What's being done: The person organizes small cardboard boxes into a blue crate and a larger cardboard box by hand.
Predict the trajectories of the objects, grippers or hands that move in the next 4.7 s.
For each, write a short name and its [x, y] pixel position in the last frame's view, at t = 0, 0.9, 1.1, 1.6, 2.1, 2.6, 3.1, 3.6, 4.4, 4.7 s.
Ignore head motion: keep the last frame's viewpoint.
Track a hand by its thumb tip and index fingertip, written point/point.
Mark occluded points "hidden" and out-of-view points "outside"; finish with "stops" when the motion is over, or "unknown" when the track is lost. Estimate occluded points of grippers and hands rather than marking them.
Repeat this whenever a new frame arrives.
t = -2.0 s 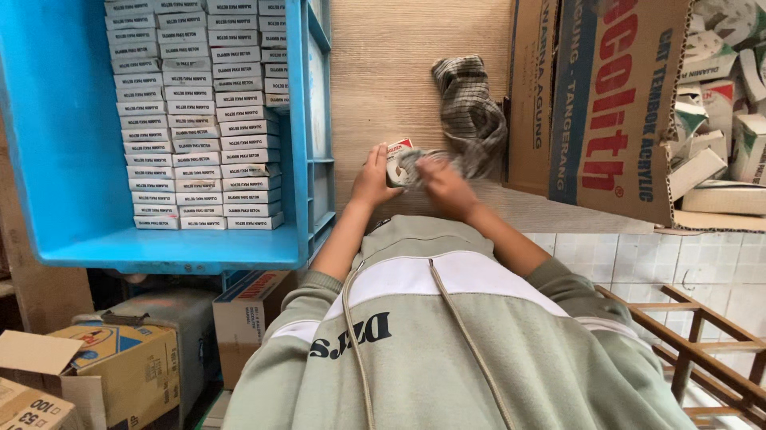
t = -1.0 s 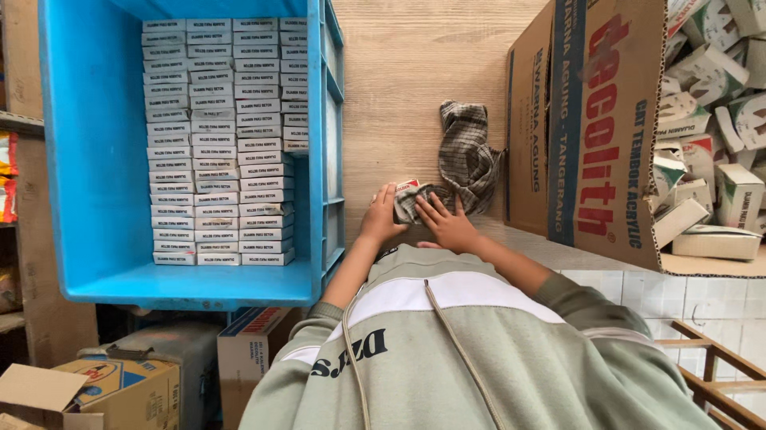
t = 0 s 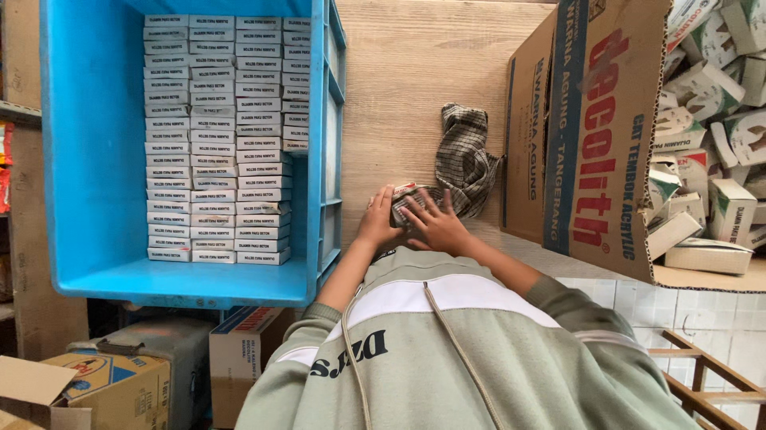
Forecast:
right hand: [403, 246]/[394, 209] [409, 245]/[398, 206] [400, 253]/[391, 211] [406, 257]/[391, 225] [400, 238]/[387, 204] [392, 237]/[387, 195] [400, 252]/[386, 219] [398, 226]/[391, 191] [396, 227]/[390, 188] [422, 238]/[402, 224]

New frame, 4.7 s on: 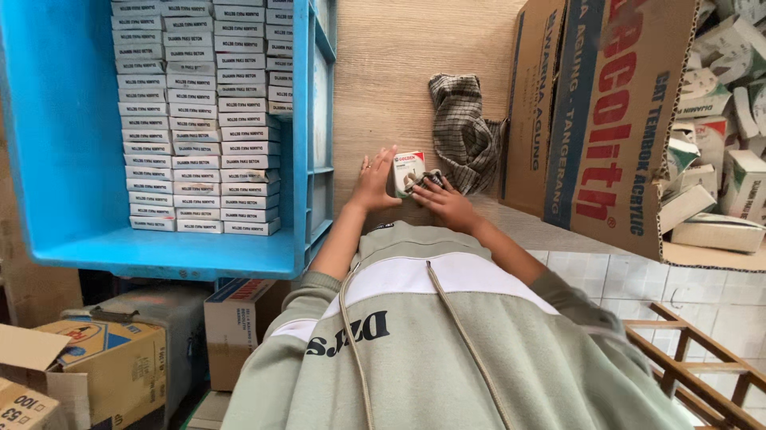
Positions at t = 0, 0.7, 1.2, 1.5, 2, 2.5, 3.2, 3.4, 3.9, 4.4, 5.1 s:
small white product box: [408, 173] [407, 172] [410, 167] [410, 166] [410, 169] [395, 172] [392, 173] [394, 166] [391, 173] stops
left hand: [409, 210]/[404, 141] [420, 208]/[416, 139] [414, 203]/[422, 143] [416, 205]/[422, 142] [414, 205]/[418, 136] [395, 205]/[392, 143] [394, 205]/[391, 144] [397, 205]/[388, 145] stops
right hand: [418, 210]/[397, 195] [414, 202]/[404, 188] [404, 210]/[386, 192] [408, 218]/[388, 196] [418, 200]/[408, 194] [404, 195]/[396, 184] [386, 194]/[384, 151] [395, 227]/[381, 191] [381, 197]/[373, 154] [378, 212]/[371, 177] [382, 210]/[379, 163]

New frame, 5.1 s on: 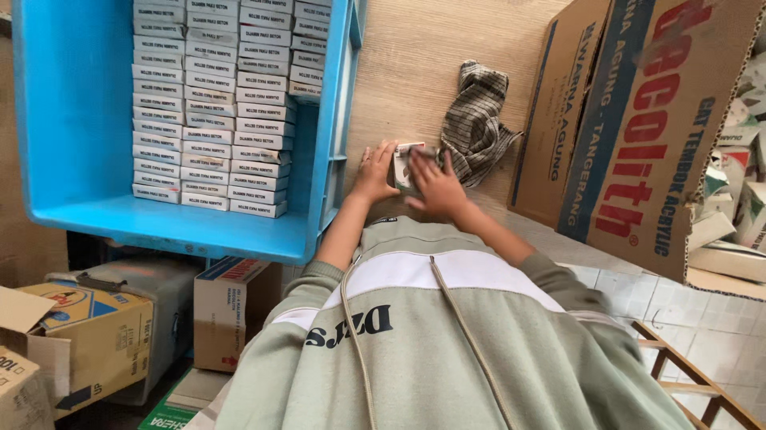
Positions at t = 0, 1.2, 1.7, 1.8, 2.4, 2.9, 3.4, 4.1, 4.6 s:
left hand: [406, 197]/[406, 134] [409, 199]/[405, 132] [411, 199]/[407, 132] [409, 199]/[407, 132] [413, 202]/[406, 132] [413, 200]/[408, 135] [422, 199]/[438, 134] [426, 199]/[436, 131] [422, 204]/[431, 132]
right hand: [395, 203]/[397, 155] [397, 187]/[404, 140] [410, 189]/[407, 145] [408, 215]/[401, 177] [382, 198]/[379, 154] [422, 196]/[404, 182] [406, 204]/[401, 171] [412, 212]/[403, 183] [434, 178]/[427, 165]

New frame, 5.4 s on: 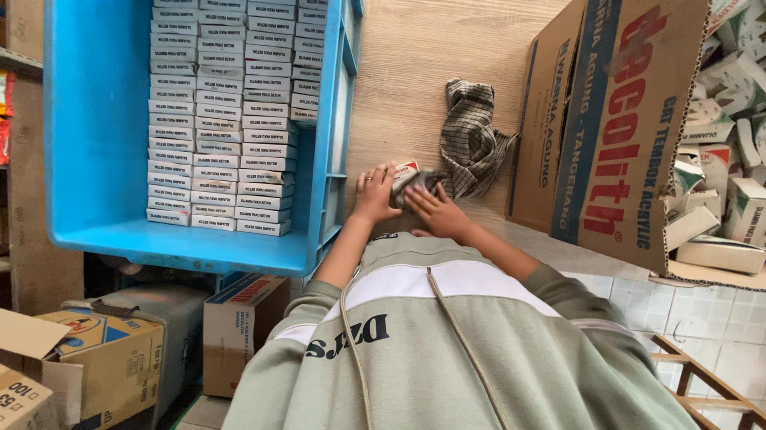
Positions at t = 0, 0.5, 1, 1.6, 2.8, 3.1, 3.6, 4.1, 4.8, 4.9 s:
small white product box: [405, 178] [402, 179] [401, 187] [402, 181] [394, 167] [414, 166] [250, 142] [261, 131] hidden hidden
left hand: [406, 218]/[400, 157] [400, 215]/[397, 156] [405, 216]/[398, 155] [406, 215]/[398, 158] [404, 200]/[372, 153] [430, 208]/[379, 158] [243, 156]/[233, 142] [278, 129]/[278, 120] [274, 110]/[277, 90] [273, 96]/[272, 74]
right hand: [399, 236]/[390, 195] [386, 224]/[379, 198] [392, 207]/[384, 167] [390, 235]/[386, 193] [421, 217]/[415, 204] [439, 188]/[452, 157] [287, 154]/[265, 150] [289, 135]/[288, 133] [309, 148]/[310, 138] [309, 150]/[311, 139]

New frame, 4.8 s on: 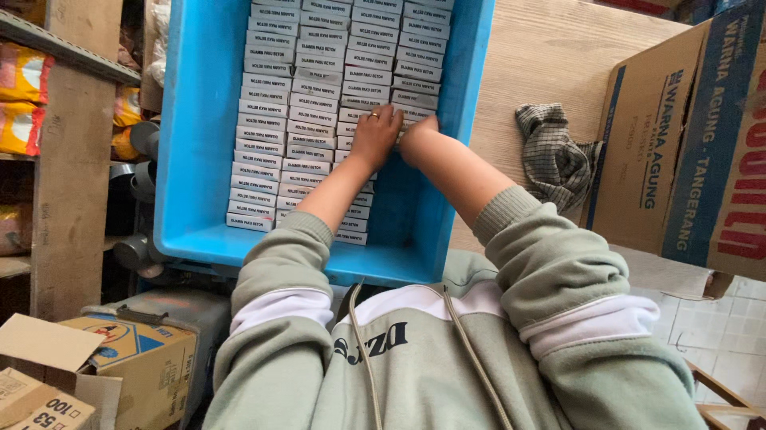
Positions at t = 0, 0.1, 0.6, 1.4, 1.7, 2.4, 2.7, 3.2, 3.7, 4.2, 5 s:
small white product box: hidden hidden hidden hidden hidden hidden outside outside outside outside [521, 211]
left hand: [403, 119]/[413, 100] [412, 105]/[420, 83] [450, 109]/[471, 77] [430, 131]/[447, 104] [410, 140]/[433, 43] outside outside outside outside outside [497, 247]/[511, 189]
right hand: [417, 158]/[413, 147] [419, 160]/[414, 149] [404, 155]/[404, 139] [427, 147]/[421, 124] [477, 134]/[446, 109] outside outside outside outside outside [530, 199]/[516, 185]

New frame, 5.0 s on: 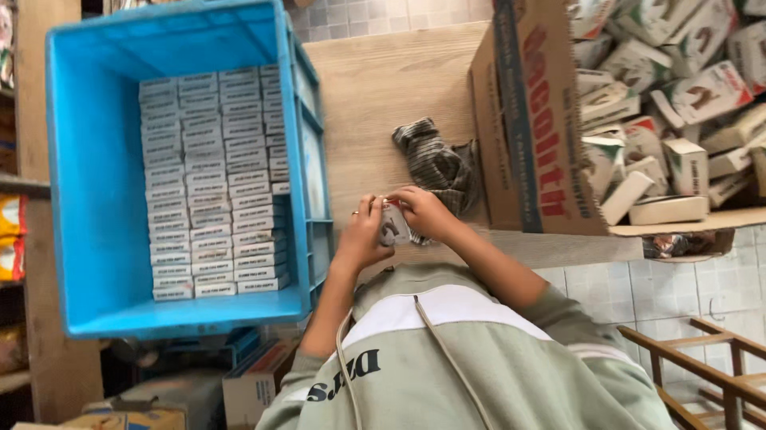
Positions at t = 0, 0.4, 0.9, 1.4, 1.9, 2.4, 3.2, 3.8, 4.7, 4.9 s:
grey checked cloth: [437, 171] [439, 168] [436, 160] [429, 162] [427, 161] stops
left hand: [390, 260]/[383, 205] [396, 244]/[378, 194] [398, 244]/[386, 193] [401, 242]/[385, 192] [397, 243]/[384, 192] stops
right hand: [399, 209]/[383, 200] [415, 230]/[406, 201] [415, 203]/[408, 185] [381, 238]/[377, 198] [387, 260]/[373, 223] [391, 263]/[370, 237] [391, 267]/[371, 242] [385, 249]/[374, 211] [391, 269]/[378, 228] [375, 254]/[367, 215]

